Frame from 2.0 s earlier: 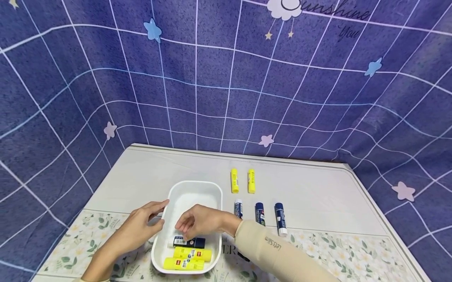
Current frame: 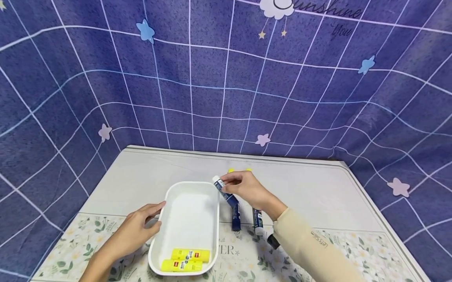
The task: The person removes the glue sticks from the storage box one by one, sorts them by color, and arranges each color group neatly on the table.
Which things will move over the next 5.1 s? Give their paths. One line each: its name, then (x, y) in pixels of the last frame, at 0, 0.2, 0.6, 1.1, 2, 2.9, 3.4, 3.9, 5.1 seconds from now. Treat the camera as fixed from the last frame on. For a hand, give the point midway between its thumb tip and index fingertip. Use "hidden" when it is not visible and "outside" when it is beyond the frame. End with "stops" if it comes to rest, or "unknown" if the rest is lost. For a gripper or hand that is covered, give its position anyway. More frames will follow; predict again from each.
dark blue glue stick: (225, 192) (236, 189) (260, 189) (284, 194) (293, 215) stops
right hand: (216, 185) (229, 182) (253, 182) (278, 187) (287, 208) (292, 200) (261, 176) (230, 177) (191, 195)

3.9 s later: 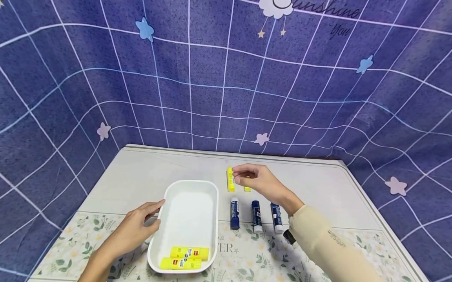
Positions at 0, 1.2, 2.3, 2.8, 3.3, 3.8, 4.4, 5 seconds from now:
right hand: (229, 176) (190, 194) (178, 220) (175, 233) (172, 243) (173, 249) (173, 253) (171, 248)

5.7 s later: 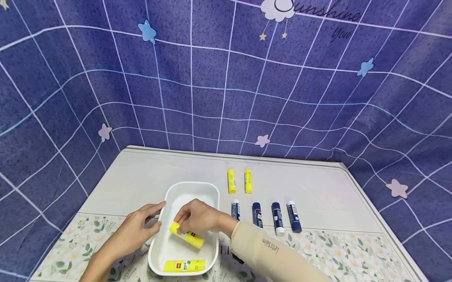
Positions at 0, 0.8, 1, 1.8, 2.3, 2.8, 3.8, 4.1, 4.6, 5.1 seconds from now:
yellow glue stick: (187, 235) (187, 219) (189, 213) (202, 193) (212, 185) (221, 181) (240, 179) (247, 178) (257, 178) (264, 180)
right hand: (172, 231) (174, 210) (177, 205) (193, 182) (204, 175) (214, 171) (235, 169) (242, 168) (253, 170) (260, 172)

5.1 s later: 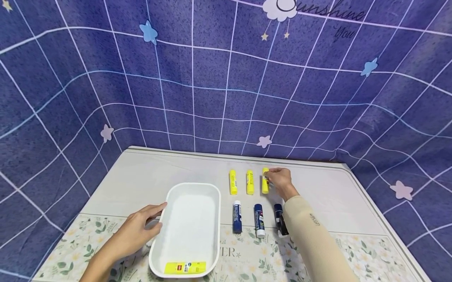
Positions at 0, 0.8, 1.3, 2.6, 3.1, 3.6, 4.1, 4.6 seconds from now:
right hand: (262, 173) (261, 178) (261, 178) (224, 174) (208, 190) (192, 217) (184, 243) (180, 254)

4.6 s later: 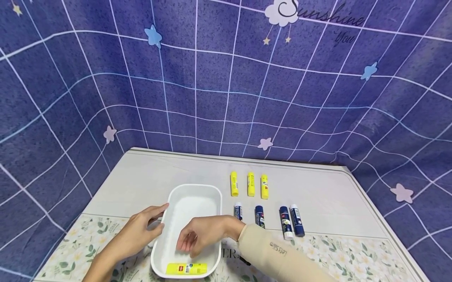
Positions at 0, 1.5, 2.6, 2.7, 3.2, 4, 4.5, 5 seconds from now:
yellow glue stick: (187, 269) (183, 263) (203, 207) (206, 203) (220, 190) (241, 177) (257, 170) (280, 171)
right hand: (181, 254) (177, 262) (196, 205) (199, 201) (214, 188) (235, 174) (252, 166) (275, 168)

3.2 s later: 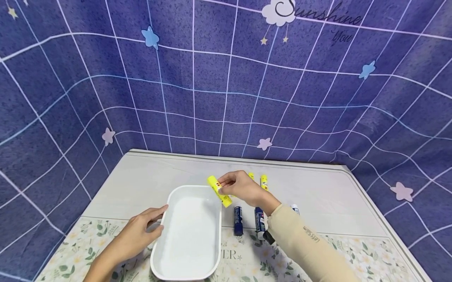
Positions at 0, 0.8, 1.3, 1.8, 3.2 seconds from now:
yellow glue stick: (220, 191) (240, 178) (256, 170) (279, 171) (281, 186)
right hand: (213, 189) (234, 175) (251, 166) (275, 168) (277, 185)

